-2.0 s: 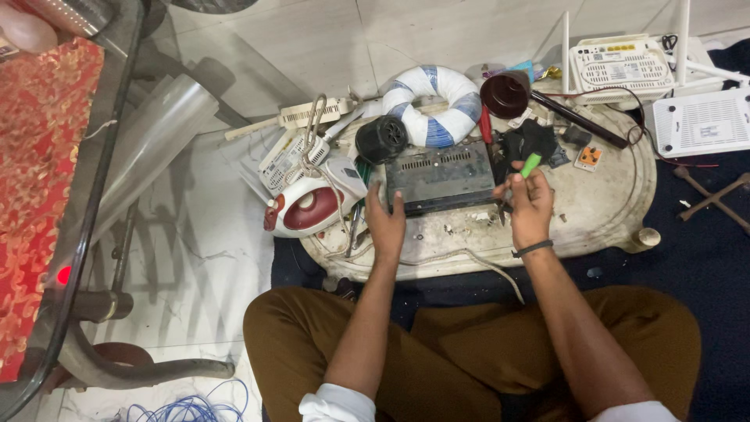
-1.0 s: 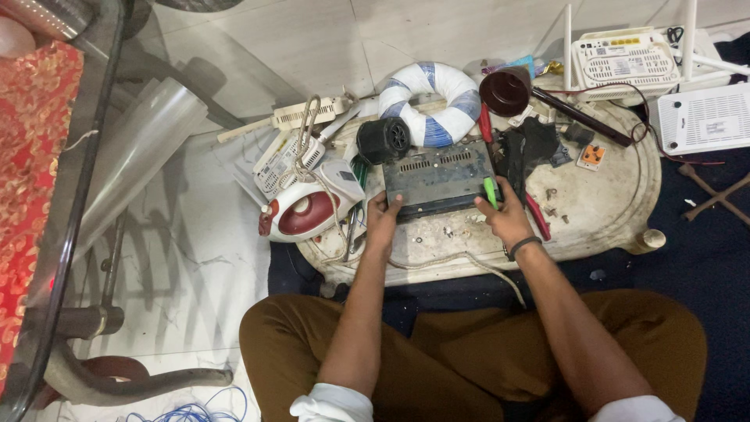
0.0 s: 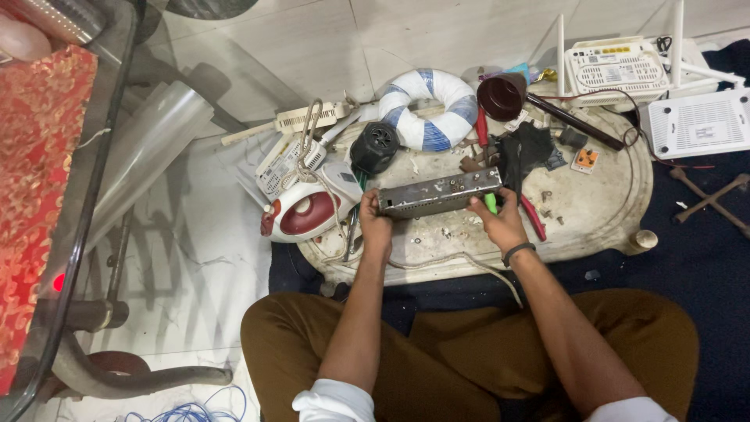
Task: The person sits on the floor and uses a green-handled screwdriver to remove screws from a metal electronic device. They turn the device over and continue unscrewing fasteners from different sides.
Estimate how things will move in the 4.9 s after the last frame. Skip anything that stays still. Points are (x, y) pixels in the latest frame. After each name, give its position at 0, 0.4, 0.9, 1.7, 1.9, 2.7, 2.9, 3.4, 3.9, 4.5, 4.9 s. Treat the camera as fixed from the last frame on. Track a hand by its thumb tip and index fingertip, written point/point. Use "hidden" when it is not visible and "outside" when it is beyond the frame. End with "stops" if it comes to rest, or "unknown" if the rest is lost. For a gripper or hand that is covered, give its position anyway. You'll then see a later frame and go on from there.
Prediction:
dark metal electronic device: (439, 193) (440, 193) (454, 193) (456, 197) (459, 195) (460, 194) (460, 194) (462, 194) (462, 193) (461, 215) (455, 214)
green-handled screwdriver: (491, 204) (504, 200) (514, 194) (509, 177) (483, 162) (431, 156) (425, 157) (419, 153) (405, 160) (394, 184) (424, 176)
left hand: (391, 222)/(382, 189) (391, 222)/(382, 189) (409, 228)/(399, 193) (396, 204)/(409, 190) (397, 202)/(409, 188) (397, 203)/(410, 189) (397, 203)/(410, 190) (398, 203)/(411, 189) (399, 201)/(410, 187) (398, 216)/(403, 192) (400, 204)/(406, 192)
right hand: (473, 201)/(495, 192) (484, 191)/(493, 181) (497, 184)/(500, 178) (499, 180)/(479, 175) (468, 166)/(459, 165) (414, 158)/(417, 163) (408, 158)/(411, 162) (401, 157)/(404, 158) (387, 165)/(391, 165) (381, 196)/(389, 196) (406, 184)/(411, 185)

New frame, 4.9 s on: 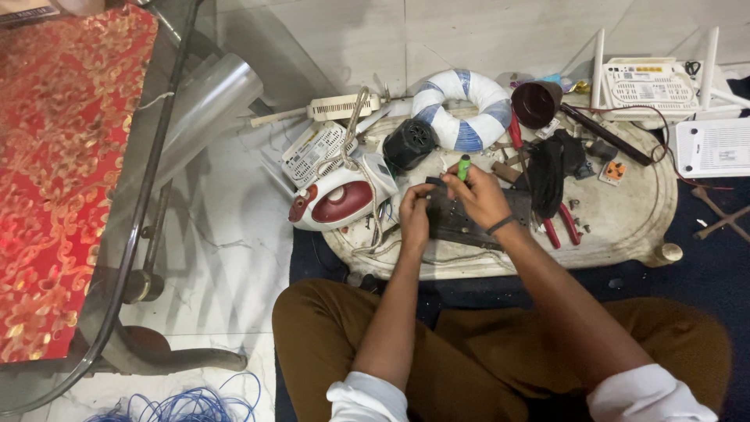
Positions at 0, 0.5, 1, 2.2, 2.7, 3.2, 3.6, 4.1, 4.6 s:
dark metal electronic device: (478, 215) (478, 213) (479, 215) (488, 194) stops
green-handled screwdriver: (463, 172) (442, 220) (434, 220) (488, 134) (474, 138) (471, 138) (435, 159) (429, 165) (424, 163)
left hand: (425, 201)/(432, 190) (422, 209)/(420, 196) (422, 211)/(419, 195) (452, 217)/(443, 192) (450, 217)/(445, 194) (451, 215)/(445, 193) (460, 215)/(440, 176) (432, 197)/(434, 179) (433, 195)/(445, 195)
right hand: (446, 178)/(448, 180) (444, 232)/(445, 210) (448, 244)/(442, 208) (480, 142)/(464, 139) (472, 140)/(457, 150) (464, 143)/(453, 148) (426, 169)/(421, 170) (421, 175)/(412, 170) (421, 177)/(427, 151)

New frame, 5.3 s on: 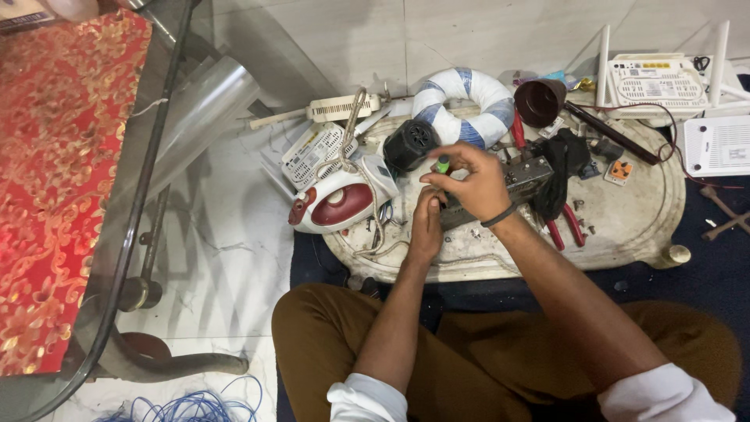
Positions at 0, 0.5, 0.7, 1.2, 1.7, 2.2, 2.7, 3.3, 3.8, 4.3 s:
left hand: (434, 197)/(445, 198) (430, 204)/(440, 189) (454, 214)/(435, 184) (458, 214)/(439, 180) (456, 212)/(448, 195) (456, 214)/(449, 197) (456, 212)/(444, 190) stops
right hand: (426, 179)/(430, 154) (423, 176)/(421, 160) (420, 178)/(419, 162) (427, 181)/(412, 150) (434, 173)/(427, 153) (442, 166)/(430, 152) (437, 169)/(427, 156) (429, 173)/(420, 160) (434, 170)/(419, 149) (431, 174)/(416, 161)

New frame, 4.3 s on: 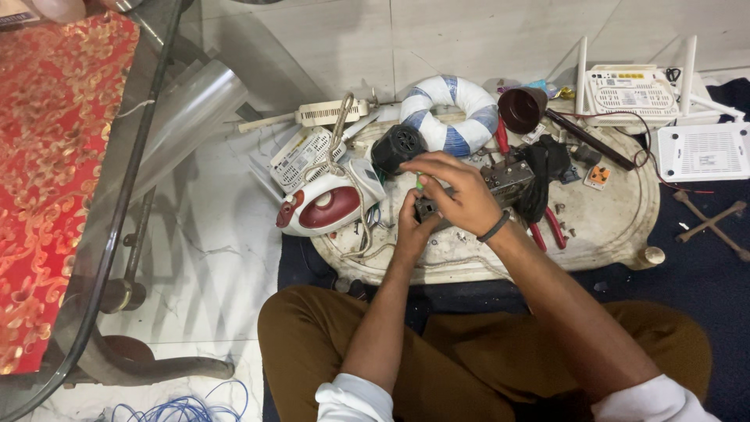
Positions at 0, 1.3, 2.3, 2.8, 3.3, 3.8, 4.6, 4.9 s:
right hand: (421, 179)/(406, 165) (420, 181)/(405, 158) (417, 177)/(405, 147) (419, 177)/(405, 158) (430, 173)/(418, 154) (428, 170)/(411, 156) (417, 180)/(415, 164) (425, 171)/(409, 158)

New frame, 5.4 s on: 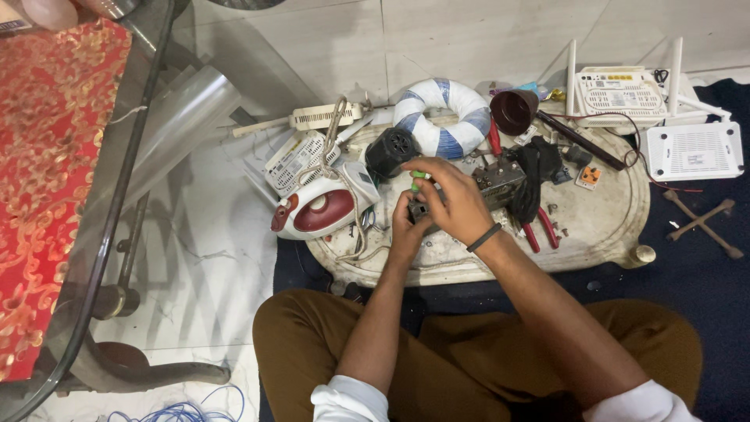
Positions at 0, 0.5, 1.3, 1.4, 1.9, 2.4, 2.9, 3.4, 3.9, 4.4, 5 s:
green-handled screwdriver: (417, 181) (417, 183) (423, 180) (429, 178) (498, 182) (473, 217) (474, 224) stops
left hand: (437, 214)/(427, 197) (436, 214)/(426, 200) (437, 214)/(425, 198) (436, 214)/(423, 196) (418, 213)/(416, 202) (420, 213)/(414, 205) (411, 212)/(412, 208) (417, 208)/(414, 207) (463, 256)/(464, 250) (457, 252)/(454, 247) (435, 215)/(403, 189)
right hand: (418, 180)/(408, 161) (421, 179)/(405, 159) (429, 184)/(421, 161) (437, 176)/(431, 154) (510, 160)/(515, 139) (458, 215)/(461, 201) (459, 222)/(459, 203) stops

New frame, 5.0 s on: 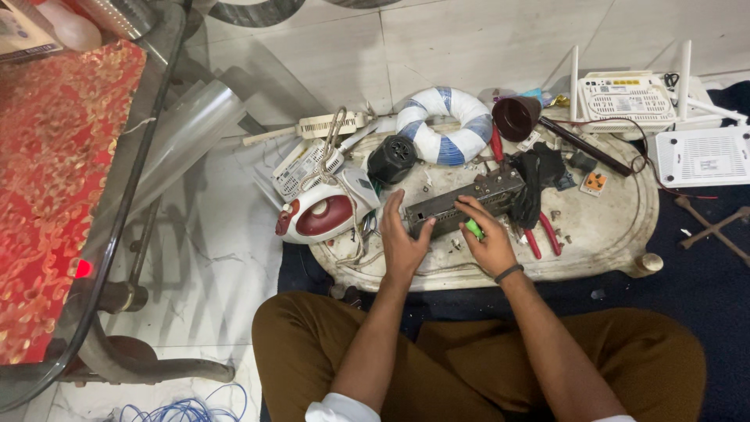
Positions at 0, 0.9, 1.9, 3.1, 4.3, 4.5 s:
dark metal electronic device: (465, 205) (459, 211) stops
green-handled screwdriver: (473, 229) (514, 220) (523, 215) (517, 216) stops
left hand: (432, 220)/(400, 195) (427, 225)/(413, 209) (404, 217)/(399, 201) (381, 213)/(402, 215) (395, 207)/(397, 204) (402, 205)/(398, 200)
right hand: (460, 227)/(457, 203) (496, 209)/(525, 189) (508, 203)/(505, 196) (497, 206)/(505, 189) (487, 209)/(501, 189) (489, 211)/(503, 188)

